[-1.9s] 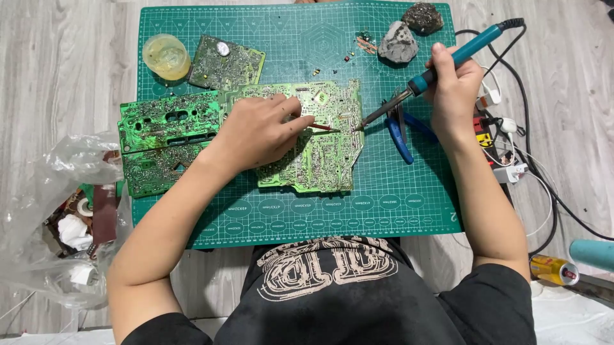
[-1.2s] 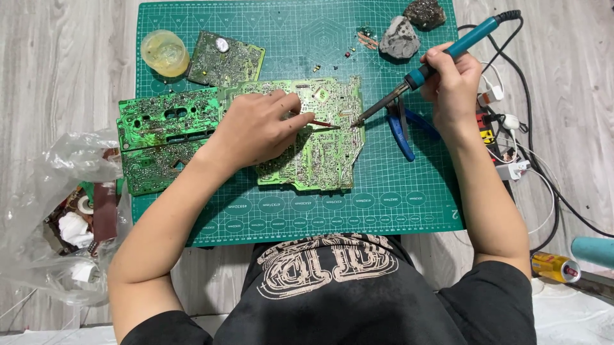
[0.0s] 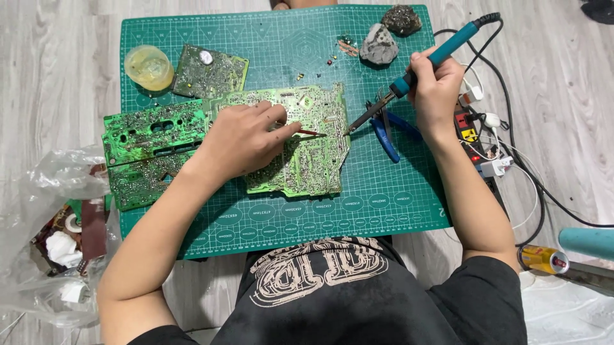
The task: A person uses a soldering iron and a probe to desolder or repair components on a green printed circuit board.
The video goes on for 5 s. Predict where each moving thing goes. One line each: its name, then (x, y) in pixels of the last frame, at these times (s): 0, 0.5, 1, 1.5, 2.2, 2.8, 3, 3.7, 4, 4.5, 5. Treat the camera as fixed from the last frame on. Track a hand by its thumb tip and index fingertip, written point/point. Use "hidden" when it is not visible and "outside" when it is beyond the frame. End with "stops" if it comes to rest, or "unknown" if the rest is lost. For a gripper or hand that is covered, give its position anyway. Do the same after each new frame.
right hand: (418, 55)/(413, 70) (419, 51)/(414, 66) (423, 48)/(417, 60) (422, 45)/(417, 58) (419, 48)/(414, 60) stops

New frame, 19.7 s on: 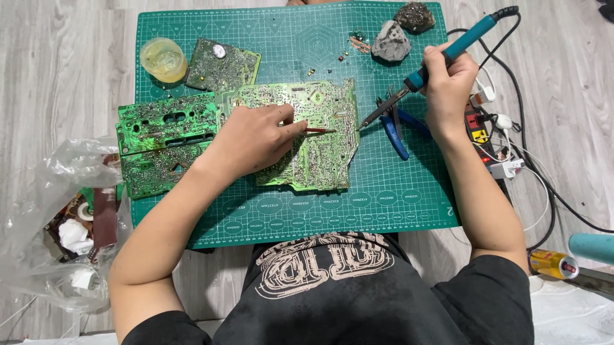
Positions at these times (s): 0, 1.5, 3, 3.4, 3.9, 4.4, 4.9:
right hand: (430, 48)/(428, 62) (432, 50)/(428, 64) (425, 60)/(420, 72) stops

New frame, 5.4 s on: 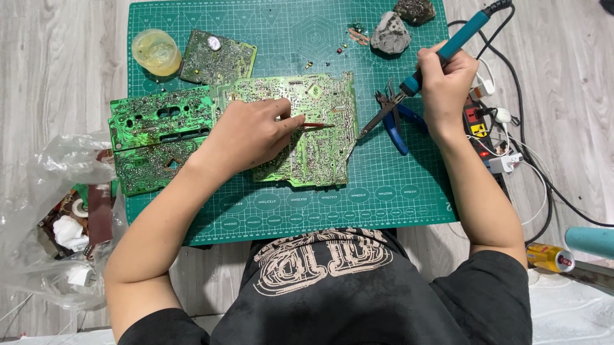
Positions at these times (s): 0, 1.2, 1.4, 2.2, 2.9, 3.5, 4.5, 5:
right hand: (424, 52)/(418, 66) (426, 49)/(421, 65) (429, 48)/(422, 63) (429, 46)/(424, 60) (430, 46)/(426, 58) (423, 46)/(416, 58) (427, 46)/(422, 53) (427, 47)/(422, 55)

